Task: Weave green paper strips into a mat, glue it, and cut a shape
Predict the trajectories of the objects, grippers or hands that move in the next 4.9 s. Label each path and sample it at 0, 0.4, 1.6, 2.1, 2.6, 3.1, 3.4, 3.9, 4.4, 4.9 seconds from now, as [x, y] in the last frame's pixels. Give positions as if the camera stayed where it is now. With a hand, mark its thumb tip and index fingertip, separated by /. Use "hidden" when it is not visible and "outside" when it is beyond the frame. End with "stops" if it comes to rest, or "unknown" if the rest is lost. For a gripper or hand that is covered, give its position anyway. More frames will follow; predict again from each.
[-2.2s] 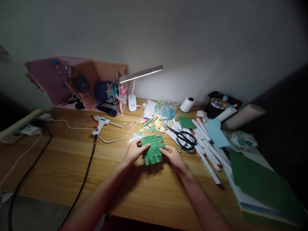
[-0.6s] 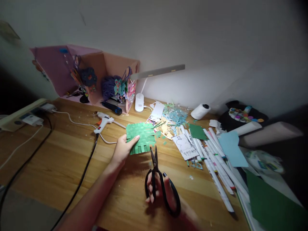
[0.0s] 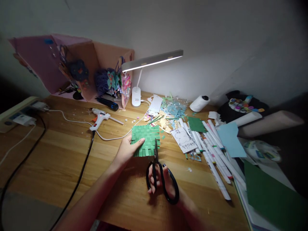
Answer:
green woven paper mat: [145, 141] [145, 141] [147, 143] [148, 146] [150, 148] [151, 151] [151, 147] [155, 152] [139, 133] [143, 137]
black scissors: [159, 173] [159, 174] [160, 173] [162, 172] [162, 172] [164, 171] [167, 168] [182, 160] [167, 169] [163, 175]
left hand: [147, 139]/[145, 135] [148, 139]/[145, 135] [150, 143]/[148, 141] [153, 146]/[150, 144] [154, 148]/[151, 147] [155, 150]/[151, 150] [155, 147]/[153, 145] [156, 153]/[156, 151] [143, 135]/[140, 132] [147, 138]/[143, 136]
right hand: [166, 167]/[150, 176] [163, 168]/[151, 178] [162, 167]/[151, 176] [163, 165]/[153, 174] [165, 163]/[153, 173] [167, 162]/[154, 173] [163, 160]/[158, 170] [167, 155]/[169, 157] [173, 162]/[155, 167] [165, 171]/[150, 176]

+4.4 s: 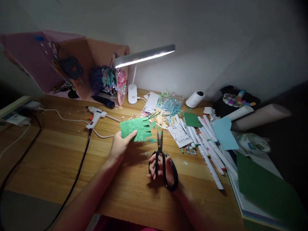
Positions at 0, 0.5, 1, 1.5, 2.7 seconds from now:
green woven paper mat: [135, 130] [139, 133] [140, 134] [141, 134] [144, 140]
black scissors: [161, 162] [157, 168] stops
left hand: [139, 131]/[136, 129] [143, 134]/[139, 132] [144, 135]/[140, 133] [145, 136]/[141, 133] [150, 141]/[145, 137]
right hand: [168, 156]/[151, 162] [160, 164]/[147, 170] [159, 163]/[148, 170] [158, 162]/[148, 170] [161, 161]/[148, 169]

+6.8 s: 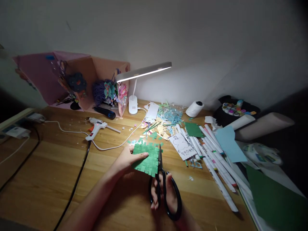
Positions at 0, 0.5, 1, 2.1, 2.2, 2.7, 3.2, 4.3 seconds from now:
green woven paper mat: [146, 158] [147, 160] [149, 163] [145, 150] [146, 151] [149, 156] stops
black scissors: [163, 183] [162, 183] [164, 181] [160, 183] [161, 182] [162, 182] [162, 182] [167, 175]
left hand: [151, 155]/[149, 155] [151, 155]/[149, 155] [153, 157]/[151, 156] [148, 149]/[144, 143] [148, 150]/[146, 144] [151, 154]/[149, 149] stops
right hand: [169, 173]/[154, 186] [167, 175]/[151, 190] [167, 171]/[155, 187] [165, 175]/[149, 185] [165, 175]/[150, 185] [164, 174]/[152, 186] [164, 175]/[153, 187] [170, 167]/[160, 179]

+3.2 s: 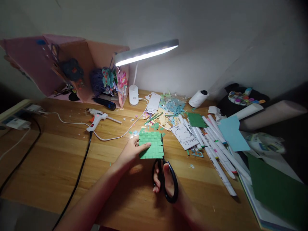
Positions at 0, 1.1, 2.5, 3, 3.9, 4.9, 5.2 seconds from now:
green woven paper mat: [151, 145] [151, 146] [155, 159] [155, 159] [156, 157] [159, 156] [159, 156]
black scissors: [164, 170] [169, 163] [178, 148] [182, 149] [190, 148] stops
right hand: [166, 163]/[155, 174] [171, 156]/[162, 167] [172, 151]/[175, 141] [176, 150]/[181, 143] [182, 151]/[185, 144] [169, 163]/[169, 169] [167, 165]/[165, 171]

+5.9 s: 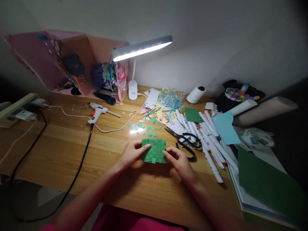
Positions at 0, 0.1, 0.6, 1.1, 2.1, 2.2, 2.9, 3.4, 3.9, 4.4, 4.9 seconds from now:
green woven paper mat: [154, 151] [154, 152] [155, 153] [158, 154] [151, 139] [150, 137] [158, 112] stops
green woven paper square: [193, 115] [193, 115] [193, 115] [193, 115] [189, 112] [189, 112] [173, 138] [156, 167] [143, 150] [168, 140] [165, 151]
left hand: [153, 146]/[152, 149] [152, 146]/[152, 149] [152, 147]/[153, 150] [155, 154]/[154, 156] [147, 141]/[142, 147] [146, 140]/[141, 146] unknown
right hand: [163, 152]/[166, 157] [162, 152]/[166, 157] [165, 150]/[167, 158] [165, 150]/[170, 158] [184, 116]/[189, 112] [184, 115]/[188, 112] unknown

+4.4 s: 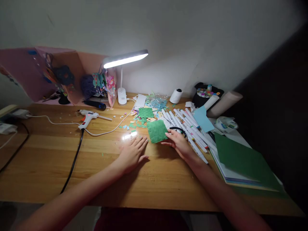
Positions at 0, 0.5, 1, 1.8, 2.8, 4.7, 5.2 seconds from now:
green woven paper square: [157, 131] [156, 140] [151, 143] [147, 142] [147, 145] [146, 149] [146, 149]
left hand: [150, 156]/[150, 141] [145, 137]/[147, 141] [152, 145]/[153, 149] [149, 143]/[149, 145] [151, 146]/[149, 150] unknown
right hand: [164, 133]/[163, 133] [161, 143]/[159, 142] [149, 154]/[153, 157] [156, 150]/[155, 149] [153, 153]/[151, 154] [154, 150]/[152, 146] [153, 150]/[152, 147]

